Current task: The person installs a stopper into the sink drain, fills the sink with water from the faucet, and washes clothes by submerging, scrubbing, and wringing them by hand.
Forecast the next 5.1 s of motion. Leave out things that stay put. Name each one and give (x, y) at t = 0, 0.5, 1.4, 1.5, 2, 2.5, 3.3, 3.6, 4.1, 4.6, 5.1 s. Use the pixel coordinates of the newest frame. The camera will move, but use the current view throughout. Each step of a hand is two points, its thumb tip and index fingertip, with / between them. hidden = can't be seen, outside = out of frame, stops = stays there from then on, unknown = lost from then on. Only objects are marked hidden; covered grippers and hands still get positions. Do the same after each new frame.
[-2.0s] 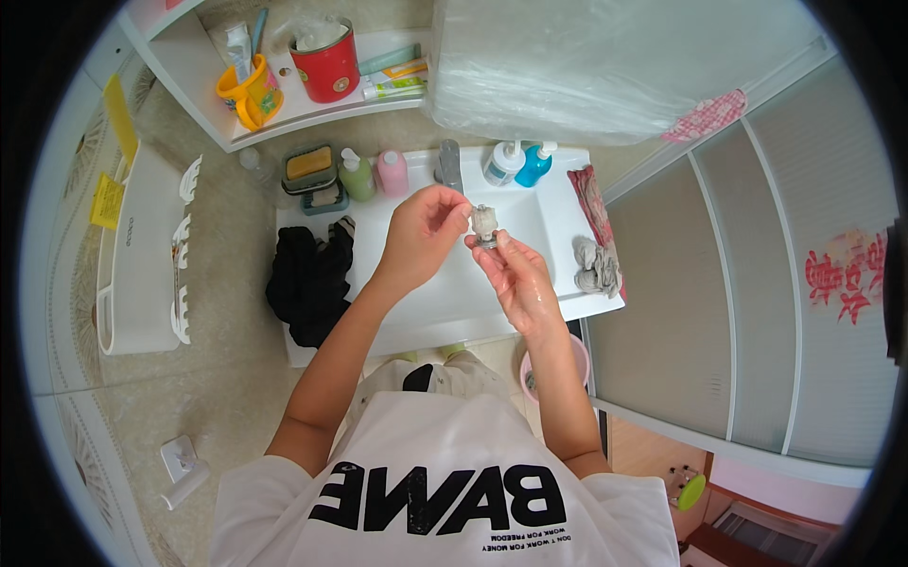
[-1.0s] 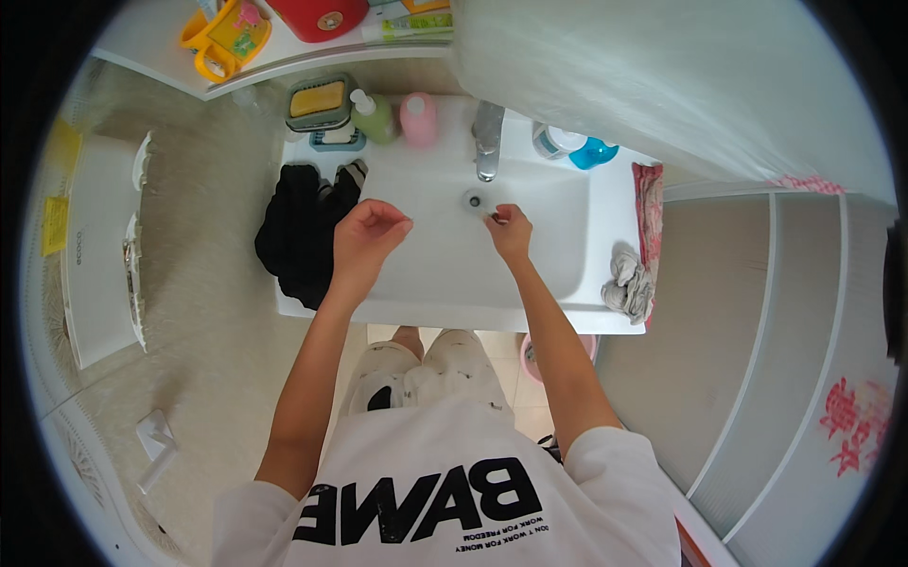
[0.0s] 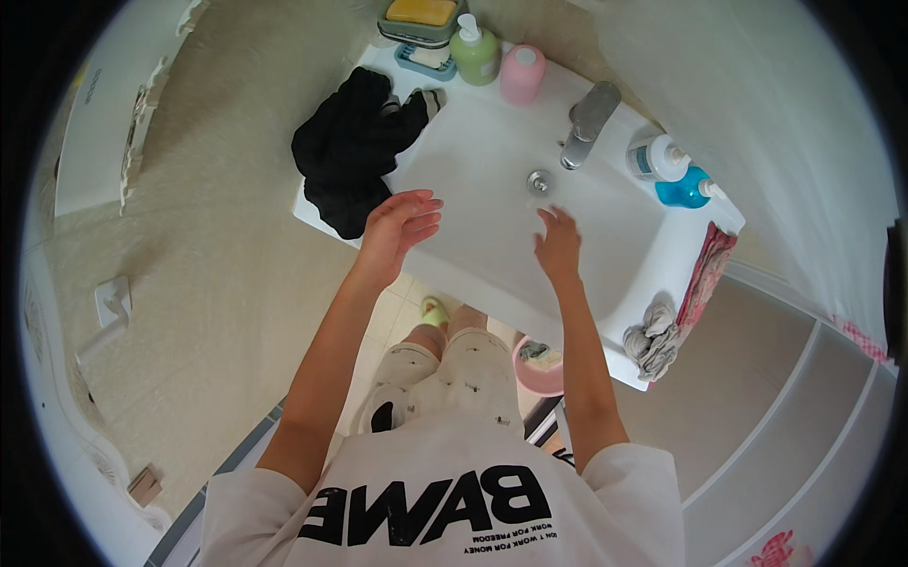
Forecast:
left hand: (415, 202)/(429, 194) (347, 236)/(353, 224) (306, 250)/(290, 218) (305, 246)/(288, 215) (326, 234)/(325, 216) (467, 226)/(481, 209) (581, 171)/(578, 182) (499, 128)/(508, 136) (555, 165)/(558, 179) (562, 153)/(563, 162) (500, 141)/(508, 150)
right hand: (540, 231)/(546, 215) (485, 253)/(507, 222) (454, 236)/(465, 241) unknown

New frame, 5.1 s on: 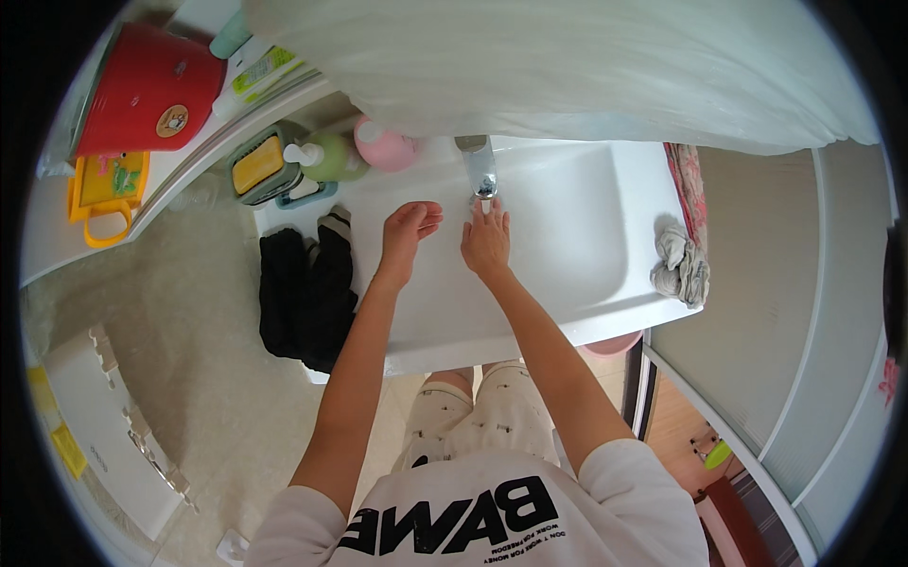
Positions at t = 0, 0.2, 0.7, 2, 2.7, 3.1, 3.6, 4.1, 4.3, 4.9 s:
left hand: (420, 207)/(434, 208) (431, 214)/(444, 216) (477, 168)/(468, 124) (380, 270)/(385, 258) (380, 275)/(386, 265) (386, 274)/(393, 266) (379, 280)/(386, 269) (384, 279)/(391, 271) (386, 284)/(393, 275) (387, 291)/(393, 281)
right hand: (469, 223)/(477, 204) (479, 230)/(481, 211) (476, 235)/(483, 210) (523, 214)/(535, 186) (497, 214)/(494, 186) (532, 294)/(549, 262) (443, 200)/(471, 178) (568, 296)/(559, 271) (555, 245)/(556, 212) (496, 316)/(480, 295)

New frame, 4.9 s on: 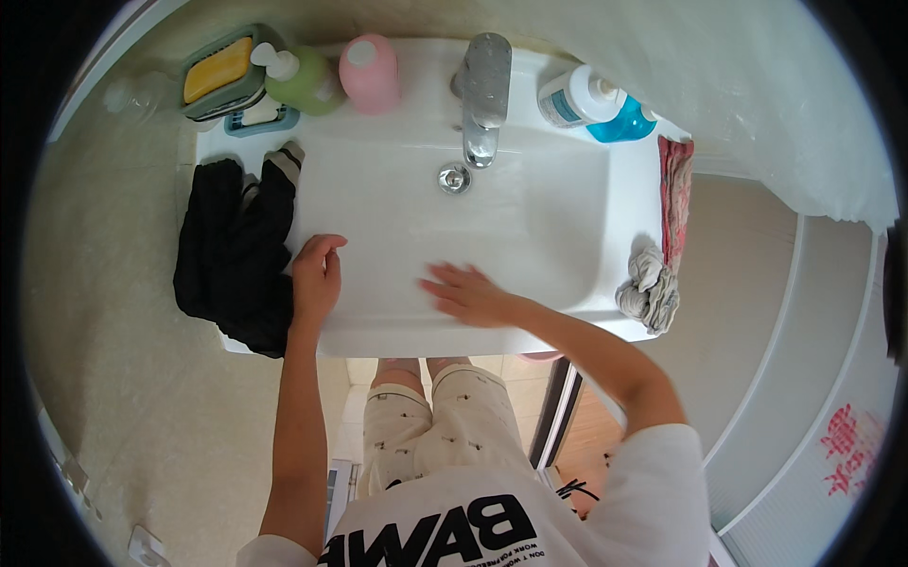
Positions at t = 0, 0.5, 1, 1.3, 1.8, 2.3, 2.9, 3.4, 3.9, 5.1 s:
left hand: (330, 251)/(340, 242) (332, 260)/(343, 249) (328, 274)/(337, 261) (334, 276)/(344, 264) (327, 284)/(337, 271) (319, 290)/(331, 278) (346, 271)/(363, 265) (357, 277)/(371, 270) (339, 289)/(353, 281) (262, 257)/(198, 243)
right hand: (446, 303)/(431, 276) (474, 202)/(505, 176) (389, 188)/(378, 156) (529, 196)/(547, 164) (459, 174)/(492, 155) (376, 316)/(357, 280) (468, 222)/(464, 176) (469, 222)/(460, 175) (468, 212)/(459, 177) (522, 137)/(518, 110)

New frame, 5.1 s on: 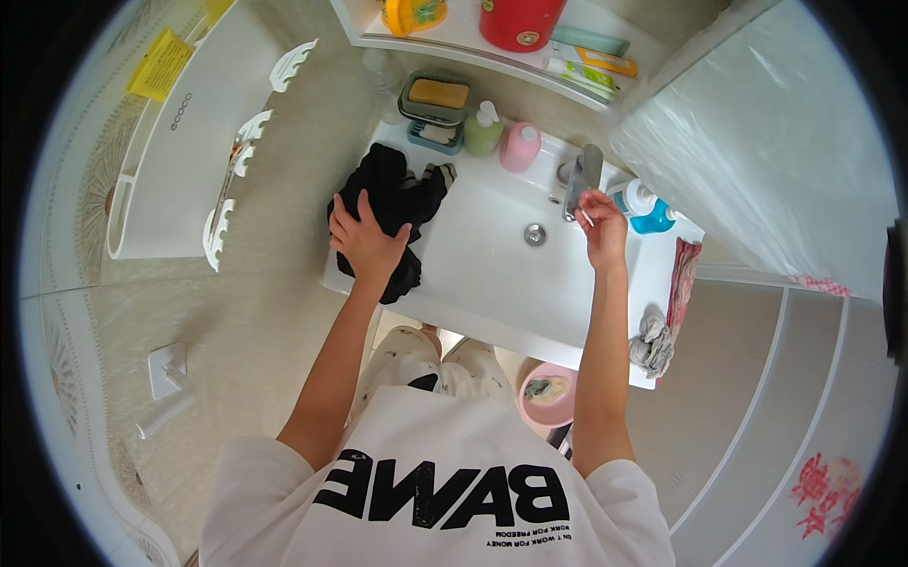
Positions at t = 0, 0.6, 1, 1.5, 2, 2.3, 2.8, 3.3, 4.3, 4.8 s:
black garment with small pink mark: (386, 265) (383, 253) (479, 258) (560, 260) (552, 243) (546, 239) (559, 251) (540, 243) (513, 248) (540, 247)
chrome faucet lever: (589, 170) (608, 181) stops
left hand: (400, 226)/(364, 191) (390, 222)/(370, 194) (415, 224)/(401, 199) (481, 218)/(478, 221) (521, 252)/(526, 235) (519, 246)/(519, 232) (486, 209)/(482, 202) (517, 245)/(529, 230) (500, 206)/(512, 216) (516, 249)/(529, 236)
right hand: (588, 209)/(589, 194) (387, 288)/(388, 257) (506, 273)/(514, 256) (576, 270)/(599, 266) (530, 251)/(552, 231) (532, 242)/(546, 230) (596, 280)/(602, 270) (539, 240)/(562, 230) (483, 223)/(494, 227) (532, 246)/(551, 234)

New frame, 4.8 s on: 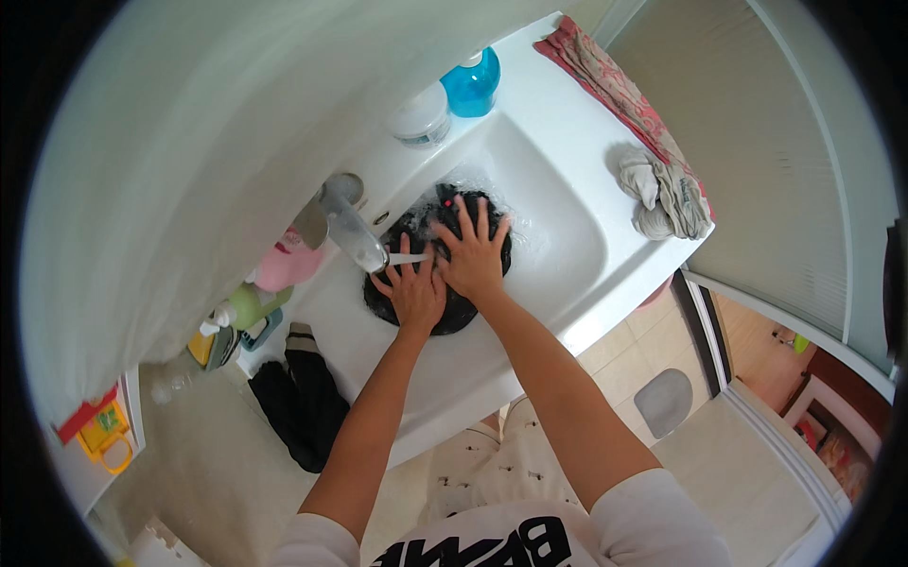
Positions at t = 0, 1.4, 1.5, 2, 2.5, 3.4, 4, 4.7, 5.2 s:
black garment with small pink mark: (440, 259) (427, 299) (436, 295) (428, 253) (428, 251) (446, 275) (429, 248) (394, 310) (452, 256)
left hand: (435, 273)/(429, 248) (385, 290)/(410, 276) (405, 293)/(410, 280) (438, 260)/(422, 230) (408, 255)/(388, 240) (444, 279)/(420, 258) (427, 244)/(404, 233) (364, 296)/(386, 284) (438, 283)/(414, 251)
right hand: (439, 255)/(438, 223) (412, 267)/(424, 268) (441, 253)/(450, 248) (434, 239)/(437, 205) (437, 244)/(453, 199) (452, 265)/(447, 224) (435, 225)/(444, 188) (368, 335)/(384, 326) (460, 265)/(448, 226)

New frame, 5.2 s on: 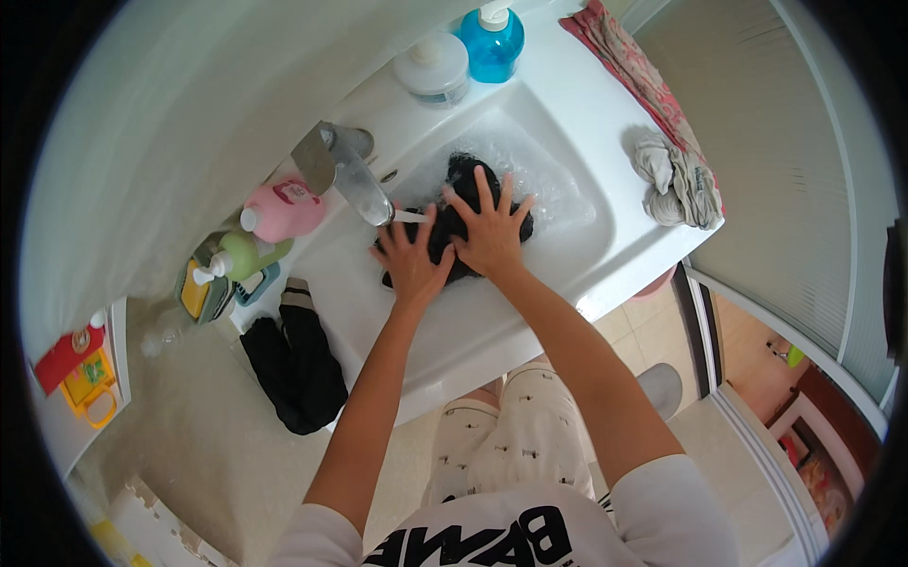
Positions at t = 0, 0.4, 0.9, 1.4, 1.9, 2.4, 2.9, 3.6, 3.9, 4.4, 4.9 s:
black garment with small pink mark: (454, 223) (435, 220) (442, 214) (399, 265) (444, 223) (429, 209) (398, 255) (445, 219) (431, 210) (437, 223) (421, 247)
left hand: (437, 250)/(415, 215) (424, 225)/(402, 200) (396, 219)/(397, 213) (375, 244)/(399, 232) (439, 249)/(408, 218) (422, 223)/(406, 195) (363, 230)/(389, 224) (424, 245)/(404, 221) (416, 225)/(377, 215) (383, 262)/(365, 246) (326, 307)/(321, 312)
right hand: (461, 233)/(452, 192) (430, 220)/(423, 186) (439, 210)/(458, 184) (397, 241)/(418, 236) (443, 220)/(447, 178) (439, 195)/(443, 157) (359, 315)/(374, 275) (440, 225)/(450, 179) (431, 221)/(439, 177) (484, 201)/(476, 176) (515, 224)/(495, 178)

